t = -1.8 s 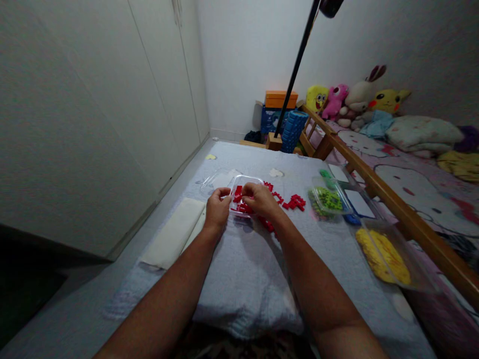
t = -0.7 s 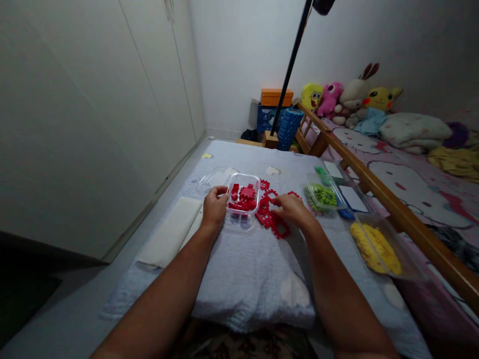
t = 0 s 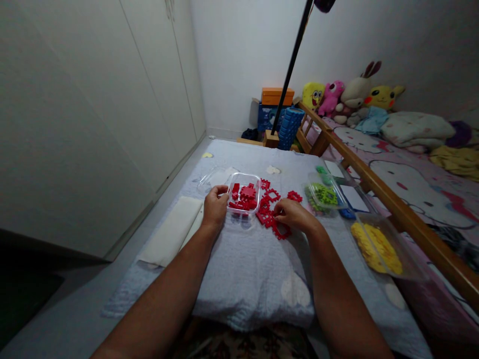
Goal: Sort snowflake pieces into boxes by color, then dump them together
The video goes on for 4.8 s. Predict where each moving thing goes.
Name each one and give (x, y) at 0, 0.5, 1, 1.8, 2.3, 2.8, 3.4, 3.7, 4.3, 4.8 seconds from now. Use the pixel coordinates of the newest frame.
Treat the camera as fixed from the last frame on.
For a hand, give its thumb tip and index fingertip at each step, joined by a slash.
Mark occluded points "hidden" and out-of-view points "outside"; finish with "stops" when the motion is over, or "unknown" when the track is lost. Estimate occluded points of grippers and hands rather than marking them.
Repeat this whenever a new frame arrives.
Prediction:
small red bar piece: (275, 217) (250, 194) (243, 195) hidden hidden hidden hidden hidden hidden hidden
small red bar piece: hidden hidden hidden (274, 203) (256, 197) (246, 204) hidden hidden hidden hidden
small red bar piece: hidden hidden hidden hidden hidden hidden (264, 218) (264, 214) (260, 200) (249, 203)
right hand: (278, 219)/(277, 220) (253, 196)/(249, 195) (243, 192)/(240, 191) (277, 204)/(273, 203) (258, 202)/(255, 199) (248, 209)/(244, 210) (265, 210)/(265, 213) (263, 218)/(265, 218) (265, 204)/(263, 204) (249, 205)/(248, 204)

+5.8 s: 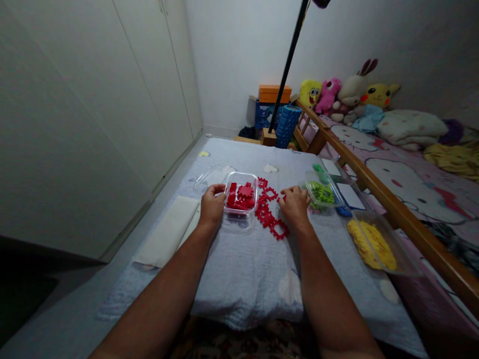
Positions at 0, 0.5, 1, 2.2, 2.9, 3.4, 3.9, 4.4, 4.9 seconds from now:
small red bar piece: (281, 199) (274, 194) (235, 198) hidden hidden hidden hidden hidden hidden
small red plastic piece: hidden hidden hidden (261, 206) (260, 205) (265, 202) (279, 193) (244, 200) hidden
right hand: (283, 198)/(279, 195) (276, 198)/(271, 194) (237, 200)/(233, 201) (264, 212)/(259, 202) (256, 211)/(257, 199) (268, 210)/(262, 206) (279, 195)/(277, 194) (247, 204)/(243, 206) (269, 194)/(265, 194)

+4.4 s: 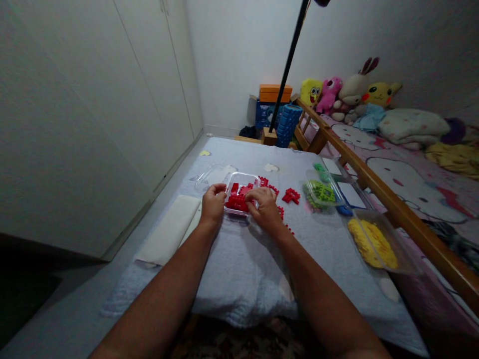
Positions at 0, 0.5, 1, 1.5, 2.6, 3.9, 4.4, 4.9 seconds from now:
small red bar piece: (287, 198) (287, 198) (286, 197) (263, 194) hidden hidden hidden hidden
red notched plastic piece: (293, 195) (293, 195) (293, 195) (293, 195) (289, 192) (250, 187) hidden hidden
right hand: (248, 203)/(244, 204) (270, 193)/(265, 193) (290, 201)/(285, 199) (263, 198)/(261, 196) (288, 194)/(283, 190) (254, 186)/(247, 187) (264, 185)/(256, 184) (270, 195)/(273, 190)

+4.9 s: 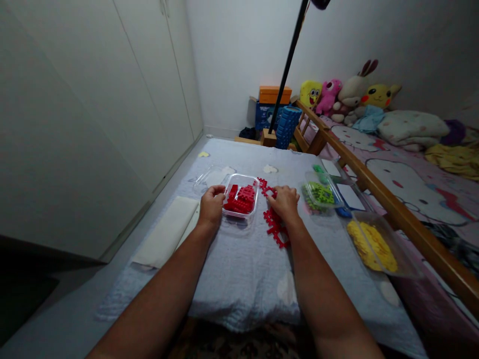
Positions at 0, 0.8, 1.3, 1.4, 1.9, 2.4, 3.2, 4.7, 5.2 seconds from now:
red toothed ring piece: (269, 192) (254, 183) (247, 191) hidden hidden hidden hidden hidden hidden
red snowflake piece: (263, 183) (263, 183) (263, 183) (263, 183) (263, 183) (263, 185) (247, 185) hidden hidden
red toothed square piece: (273, 214) (273, 214) (273, 214) (273, 214) (273, 214) hidden hidden (272, 200) (245, 193)
right hand: (269, 196)/(272, 192) (257, 191)/(255, 188) (252, 191)/(248, 187) (256, 190)/(253, 186) (270, 192)/(267, 187) (261, 189)/(261, 187) (250, 190)/(248, 186) (270, 204)/(269, 197) (239, 199)/(240, 193)

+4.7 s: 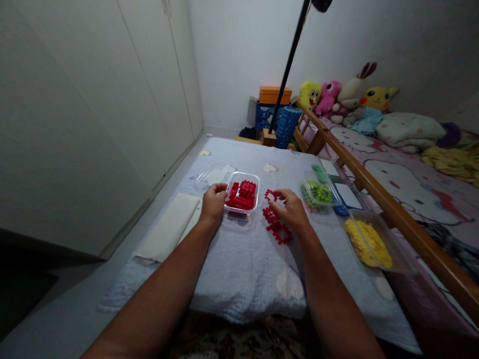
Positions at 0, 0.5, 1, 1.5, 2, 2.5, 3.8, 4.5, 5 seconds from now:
red toothed square piece: (272, 197) (246, 190) (245, 189) hidden hidden hidden hidden hidden hidden
red toothed window piece: (271, 214) (271, 214) (271, 214) (271, 214) (269, 213) (272, 204) (244, 186) (245, 185) hidden
right hand: (270, 202)/(269, 195) (240, 196)/(241, 190) (240, 196)/(242, 196) (276, 199)/(273, 197) (269, 215)/(268, 210) (277, 202)/(275, 201) (243, 186)/(240, 184) (248, 184)/(246, 182) (278, 214)/(276, 209)

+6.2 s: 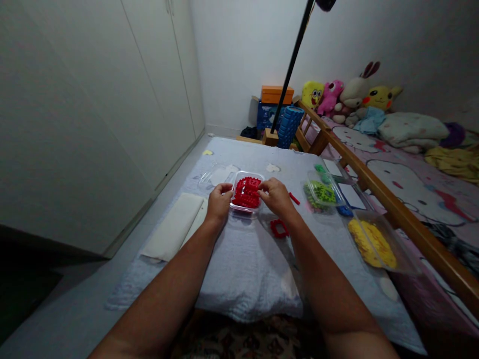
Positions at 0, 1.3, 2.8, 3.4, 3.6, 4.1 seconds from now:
red bar piece: (287, 196) (287, 196) hidden (276, 198) (272, 188) (245, 197)
right hand: (260, 191)/(256, 191) (290, 201)/(283, 199) (270, 186)/(262, 183) (282, 200)/(276, 200) (274, 195)/(271, 191) (247, 201)/(244, 200)

